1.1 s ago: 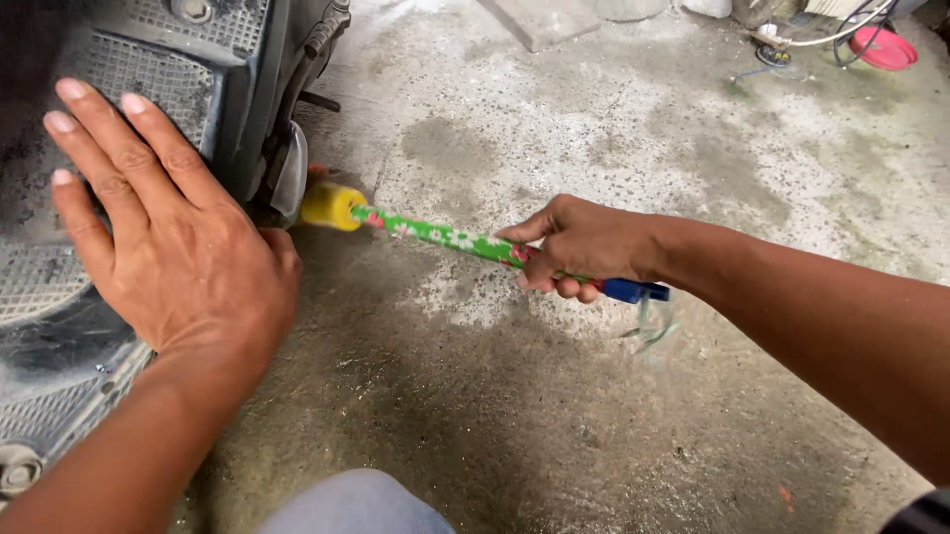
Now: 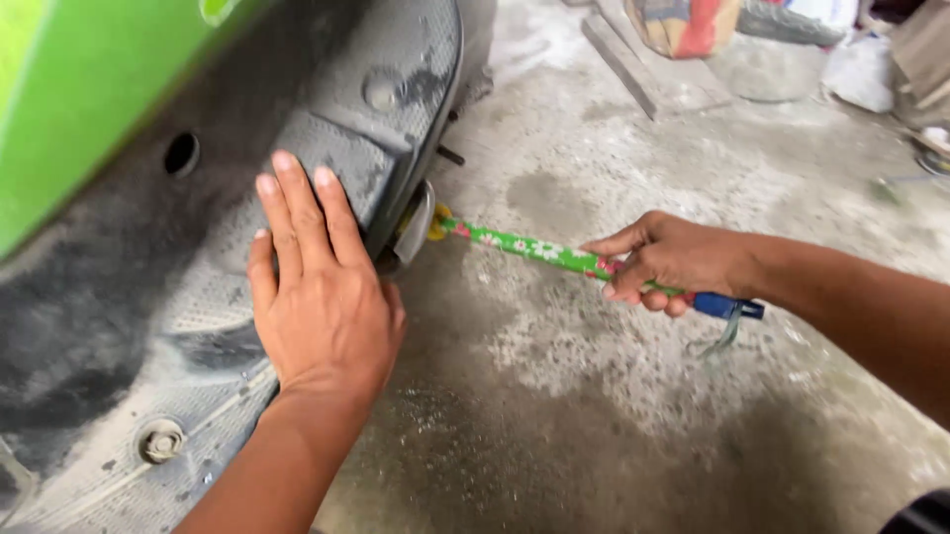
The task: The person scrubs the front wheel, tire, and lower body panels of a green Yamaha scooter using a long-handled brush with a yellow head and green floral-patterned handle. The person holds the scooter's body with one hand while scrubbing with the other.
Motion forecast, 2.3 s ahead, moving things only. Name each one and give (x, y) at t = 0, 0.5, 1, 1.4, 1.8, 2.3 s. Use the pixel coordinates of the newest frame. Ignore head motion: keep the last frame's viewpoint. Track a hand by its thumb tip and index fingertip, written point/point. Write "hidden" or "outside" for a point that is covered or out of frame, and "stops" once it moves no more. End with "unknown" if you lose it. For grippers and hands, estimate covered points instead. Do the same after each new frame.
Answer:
long-handled brush with yellow head and green floral handle: (543, 252) (547, 243) (568, 251) (575, 279) (564, 264) (551, 253)
left hand: (377, 287)/(319, 174) (358, 243)/(269, 148) (368, 254)/(239, 176) (375, 250)/(247, 153) (381, 259)/(250, 164) (389, 256)/(255, 163)
right hand: (611, 303)/(572, 275) (621, 276)/(585, 252) (645, 275)/(606, 249) (650, 302)/(599, 274) (635, 291)/(597, 264) (624, 278)/(584, 251)

